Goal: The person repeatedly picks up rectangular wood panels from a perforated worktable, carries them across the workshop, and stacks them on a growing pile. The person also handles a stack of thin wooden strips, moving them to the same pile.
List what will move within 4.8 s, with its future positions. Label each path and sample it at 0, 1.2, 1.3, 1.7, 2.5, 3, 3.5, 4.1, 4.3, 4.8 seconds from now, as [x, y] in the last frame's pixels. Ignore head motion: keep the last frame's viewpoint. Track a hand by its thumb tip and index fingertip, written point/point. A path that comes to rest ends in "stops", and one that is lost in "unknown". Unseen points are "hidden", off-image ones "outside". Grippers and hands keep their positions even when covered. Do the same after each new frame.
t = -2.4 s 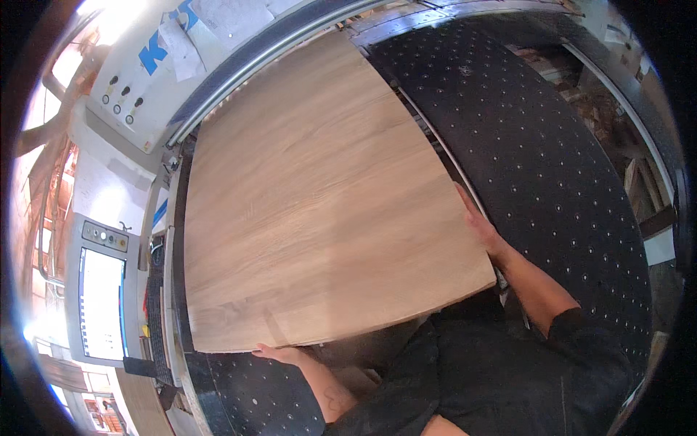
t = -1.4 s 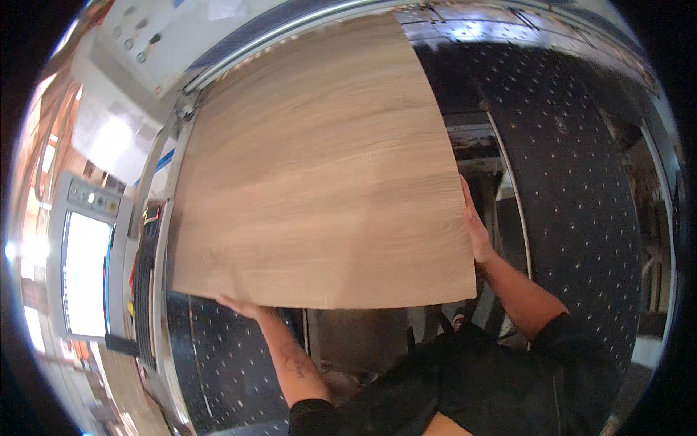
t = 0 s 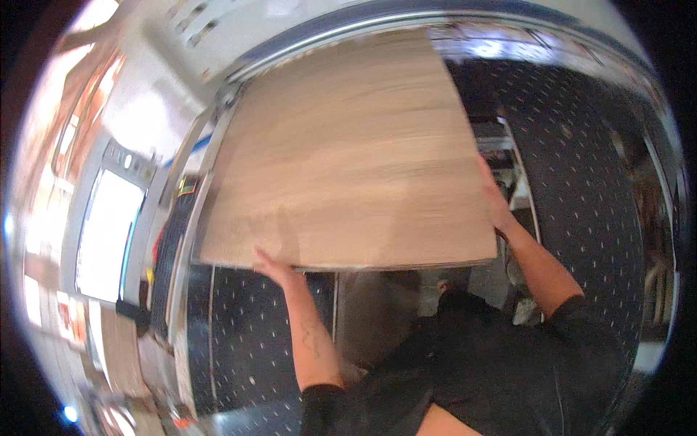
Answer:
stack of light oak wood panels: [348, 156] [398, 149] [400, 155] [400, 189] [384, 168] [381, 145] [375, 147] [363, 128] [363, 138] [356, 148]
left hand: [256, 247]/[258, 260] [352, 266]/[364, 252] [355, 278]/[370, 262] [369, 341]/[375, 323] [332, 312]/[342, 300] [341, 256]/[351, 247] [341, 248]/[351, 242] [320, 245]/[298, 269] [321, 245]/[298, 270] [327, 242]/[300, 267]
right hand: [482, 184]/[474, 155] [465, 158]/[470, 139] [472, 165]/[477, 144] [503, 223]/[498, 194] [473, 208]/[478, 176] [464, 158]/[465, 135] [458, 150]/[459, 131] [478, 110]/[460, 101] [462, 117]/[453, 102] [484, 145]/[460, 154]

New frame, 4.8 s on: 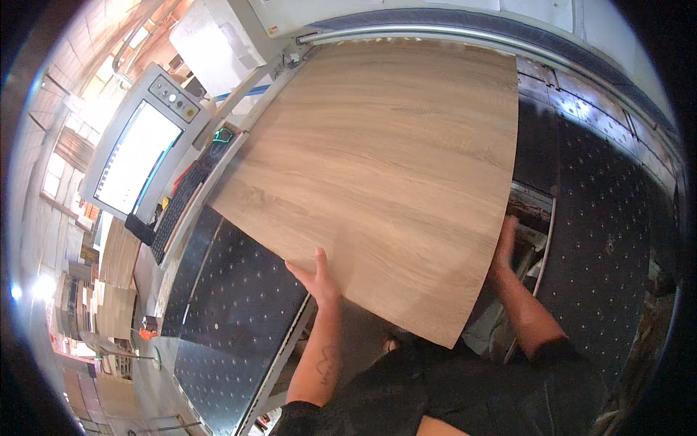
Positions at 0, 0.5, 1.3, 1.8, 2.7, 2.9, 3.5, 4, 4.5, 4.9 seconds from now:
stack of light oak wood panels: [387, 167] [410, 168] [392, 162] [325, 196] [306, 203] [308, 203] [311, 211] [357, 190] [361, 172] [351, 166]
left hand: [319, 249]/[291, 256] [320, 248]/[291, 256] [331, 249]/[293, 258] [341, 374]/[343, 369] [336, 417]/[344, 416] [339, 419]/[346, 419] [334, 392]/[340, 390] [344, 362]/[341, 361] [338, 302]/[335, 290] [295, 279]/[297, 272]
right hand: [520, 218]/[495, 212] [497, 220]/[508, 200] [516, 202]/[492, 199] [368, 304]/[378, 260] [384, 282]/[388, 247] [382, 282]/[391, 246] [364, 304]/[372, 264] [418, 335]/[442, 291] [462, 324]/[488, 295] [463, 323]/[482, 299]

